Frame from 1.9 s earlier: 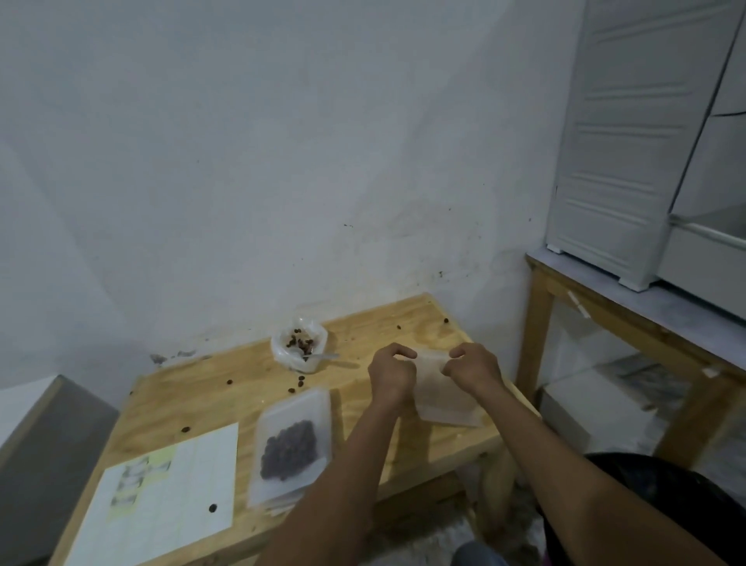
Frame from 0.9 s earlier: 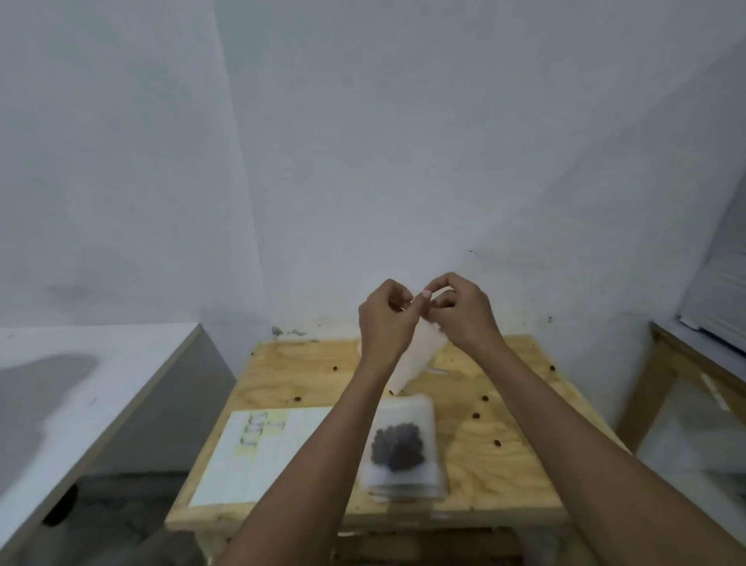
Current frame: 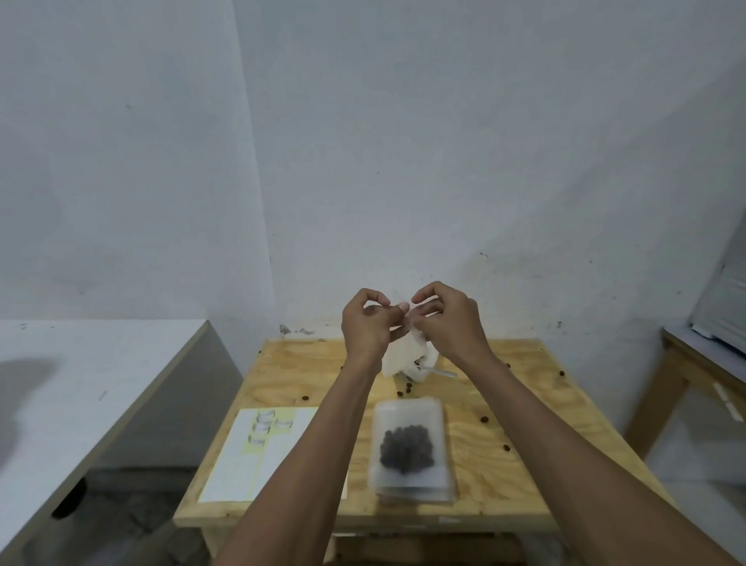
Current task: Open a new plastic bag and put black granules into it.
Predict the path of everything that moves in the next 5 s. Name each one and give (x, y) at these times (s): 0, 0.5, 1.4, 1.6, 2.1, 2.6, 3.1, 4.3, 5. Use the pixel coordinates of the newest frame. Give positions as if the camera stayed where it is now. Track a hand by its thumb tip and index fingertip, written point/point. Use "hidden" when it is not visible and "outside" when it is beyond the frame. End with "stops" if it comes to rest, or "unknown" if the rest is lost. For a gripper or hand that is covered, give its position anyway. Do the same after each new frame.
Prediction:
clear plastic zip bag: (404, 341) (403, 348) (399, 354) (390, 331) (382, 328) (382, 339) (379, 360) (407, 334) (392, 346)
metal spoon: (437, 372) (437, 372) (437, 372) (437, 372) (437, 372) (437, 372) (426, 365) (430, 364) (424, 363)
crumpled white granule supply bag: (414, 363) (414, 363) (414, 363) (414, 363) (414, 363) (414, 363) (414, 363) (426, 345) (414, 355)
left hand: (403, 310)/(389, 308) (389, 320)/(395, 319) (389, 326)/(399, 323) (412, 326)/(403, 301) (413, 343)/(374, 284) (410, 347)/(376, 297) (413, 344)/(388, 315) (429, 307)/(418, 312) (419, 330)/(403, 313)
right hand: (413, 319)/(416, 306) (410, 325)/(401, 320) (424, 320)/(413, 315) (417, 315)/(405, 299) (414, 315)/(395, 302) (411, 314)/(402, 310) (431, 365)/(425, 361) (442, 361)/(431, 366) (431, 360)/(428, 365)

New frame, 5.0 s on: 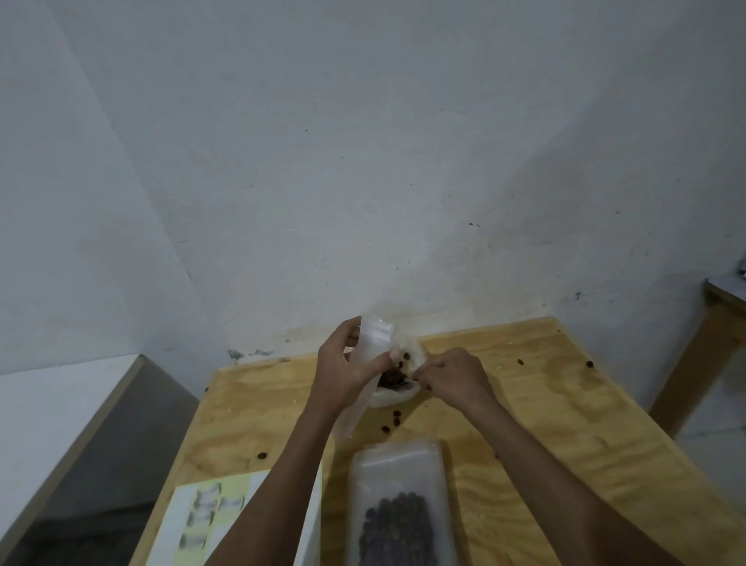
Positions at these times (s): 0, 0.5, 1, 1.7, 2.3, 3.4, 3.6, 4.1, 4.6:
clear plastic zip bag: (364, 376) (354, 386) (349, 385) (363, 360) (349, 390) (348, 405) (346, 405) (368, 356) (351, 391)
metal spoon: (413, 378) (418, 352) (407, 341) (418, 382) (416, 378) (415, 355) (427, 365) (420, 385) (416, 379)
left hand: (396, 351)/(374, 323) (386, 394)/(349, 336) (379, 380)/(341, 332) (379, 319)/(378, 317) (380, 354)/(367, 332) (382, 385)/(343, 340) (372, 364)/(352, 338) (378, 319)/(378, 330) (379, 349)/(367, 332)
right hand: (420, 378)/(418, 383) (433, 354)/(442, 363) (425, 338)/(415, 344) (431, 384)/(432, 399) (429, 382)/(432, 387) (436, 353)/(426, 359) (452, 370)/(440, 379) (429, 382)/(428, 387) (426, 382)/(430, 396)

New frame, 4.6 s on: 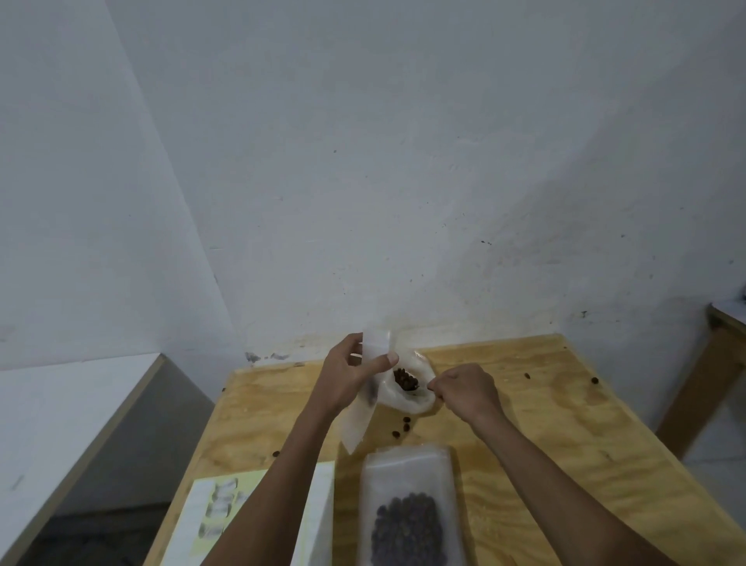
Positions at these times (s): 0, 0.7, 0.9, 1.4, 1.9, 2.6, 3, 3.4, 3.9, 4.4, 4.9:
clear plastic zip bag: (366, 394) (362, 401) (361, 407) (366, 401) (370, 403) (375, 396) (382, 375) (393, 367) (380, 373) (384, 359) (362, 390)
metal spoon: (427, 386) (411, 363) (401, 363) (432, 374) (445, 374) (434, 380) (435, 388) (430, 393) (427, 395) (419, 405) (426, 395)
left hand: (394, 355)/(382, 339) (397, 400)/(357, 350) (392, 398)/(354, 348) (391, 361)/(375, 346) (393, 358)/(383, 349) (402, 353)/(386, 366) (411, 337)/(396, 344) (435, 365)/(407, 322) (410, 357)/(389, 324) (415, 343)/(398, 322) (392, 377)/(374, 339)
right hand: (436, 390)/(440, 404) (427, 359)/(427, 370) (421, 360)/(406, 363) (454, 380)/(443, 383) (468, 376)/(456, 378) (461, 388)/(443, 384) (449, 388)/(436, 381) (446, 389)/(429, 389) (439, 392)/(428, 394) (426, 396)/(417, 401) (434, 386)/(427, 392)

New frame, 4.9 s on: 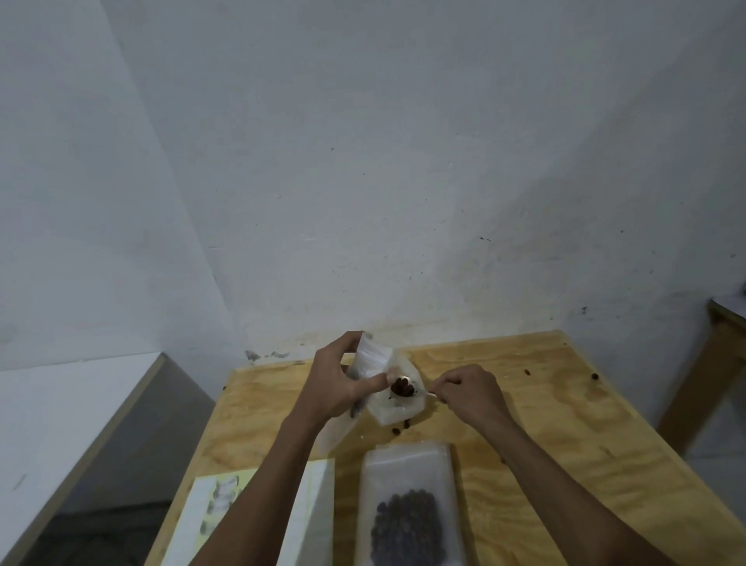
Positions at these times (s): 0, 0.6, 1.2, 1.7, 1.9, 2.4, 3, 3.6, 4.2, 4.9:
clear plastic zip bag: (361, 387) (361, 399) (336, 415) (366, 409) (378, 390) (375, 360) (366, 394) (352, 412) (381, 402) (383, 399)
metal spoon: (425, 392) (412, 357) (418, 394) (429, 398) (421, 402) (421, 410) (421, 398) (444, 395) (455, 395) (434, 364)
crumpled white granule supply bag: (399, 392) (396, 398) (396, 398) (396, 398) (403, 390) (400, 387) (400, 399) (421, 399) stops
left hand: (391, 374)/(374, 337) (390, 402)/(361, 348) (363, 378)/(349, 356) (388, 361)/(383, 358) (392, 339)/(386, 348) (377, 310)/(371, 327) (400, 391)/(380, 353) (384, 413)/(354, 362) (424, 395)/(389, 340) (418, 398)/(383, 347)
right hand: (434, 383)/(427, 390) (426, 352)/(428, 363) (441, 389)/(433, 399) (451, 395)/(439, 400) (437, 403)/(423, 401) (429, 404)/(420, 407) (428, 393)/(431, 403) (464, 392)/(466, 399) (471, 394)/(480, 407) (455, 358)/(442, 360)

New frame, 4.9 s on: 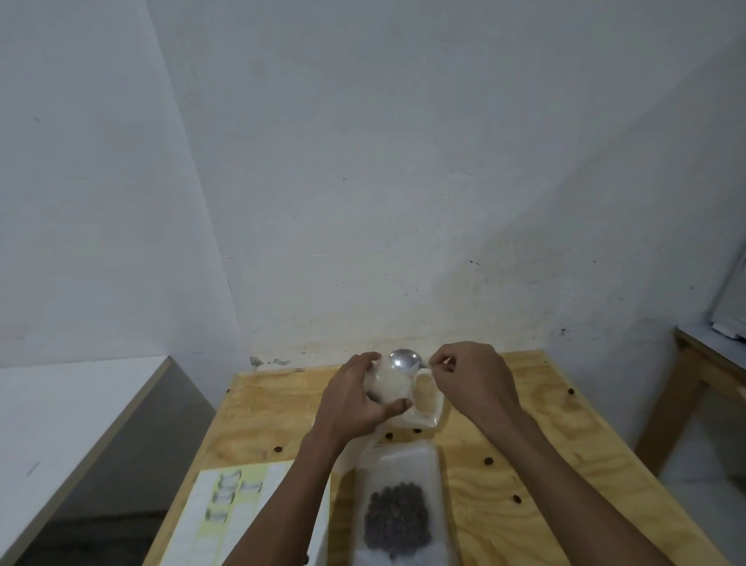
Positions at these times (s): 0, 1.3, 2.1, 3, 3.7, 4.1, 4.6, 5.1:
clear plastic zip bag: (379, 400) (370, 381) (363, 388) (341, 398) (372, 391) (382, 381) (392, 393) (376, 390)
metal spoon: (425, 366) (432, 389) (416, 352) (440, 373) (453, 414) stops
crumpled white granule supply bag: (421, 398) (414, 363) (386, 371) (386, 371) hidden hidden hidden hidden
left hand: (411, 399)/(380, 354) (393, 347)/(388, 343) (391, 390)/(363, 347) (370, 363)/(335, 334) (396, 359)/(353, 329) (392, 344)/(350, 302) (378, 326)/(376, 321) (351, 334)/(359, 319)
right hand: (444, 364)/(433, 366) (447, 388)/(433, 391) (428, 349)/(426, 361) (450, 371)/(444, 375) (406, 349)/(406, 356) (401, 332)/(400, 331) (394, 325)/(392, 319) (400, 335)/(387, 318)

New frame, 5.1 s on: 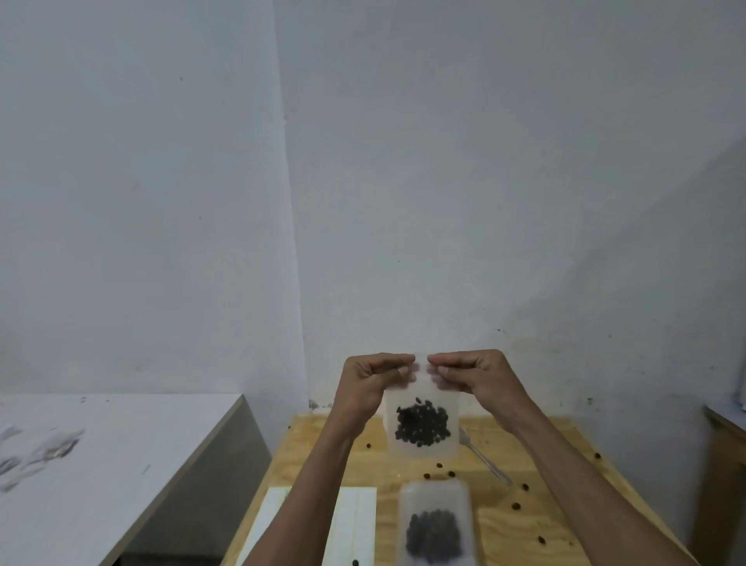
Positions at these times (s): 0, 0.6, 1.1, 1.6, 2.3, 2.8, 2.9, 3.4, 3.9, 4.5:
clear plastic zip bag: (422, 411) (420, 430) (377, 435) (371, 439) (387, 444) (392, 446) (388, 446) (392, 438) (398, 437) (388, 455)
small white label sticker: hidden hidden hidden hidden (297, 493) (311, 460) (332, 434) (373, 405) (387, 397) (380, 413)
left hand: (406, 369)/(411, 358) (404, 382)/(409, 371) (350, 382)/(360, 368) (284, 479)/(278, 466) (282, 486)/(278, 481) (304, 458)/(294, 444) (323, 434)/(311, 417) (374, 407)/(353, 392) (388, 397)/(390, 384) (375, 412)/(377, 398)
right hand: (440, 372)/(431, 359) (427, 383)/(423, 372) (386, 391)/(379, 373) (374, 395)/(367, 386) (388, 403)/(381, 394) (393, 403)/(387, 395) (391, 403)/(384, 394) (384, 407)/(385, 383) (392, 394)/(391, 378) (387, 406)/(384, 392)

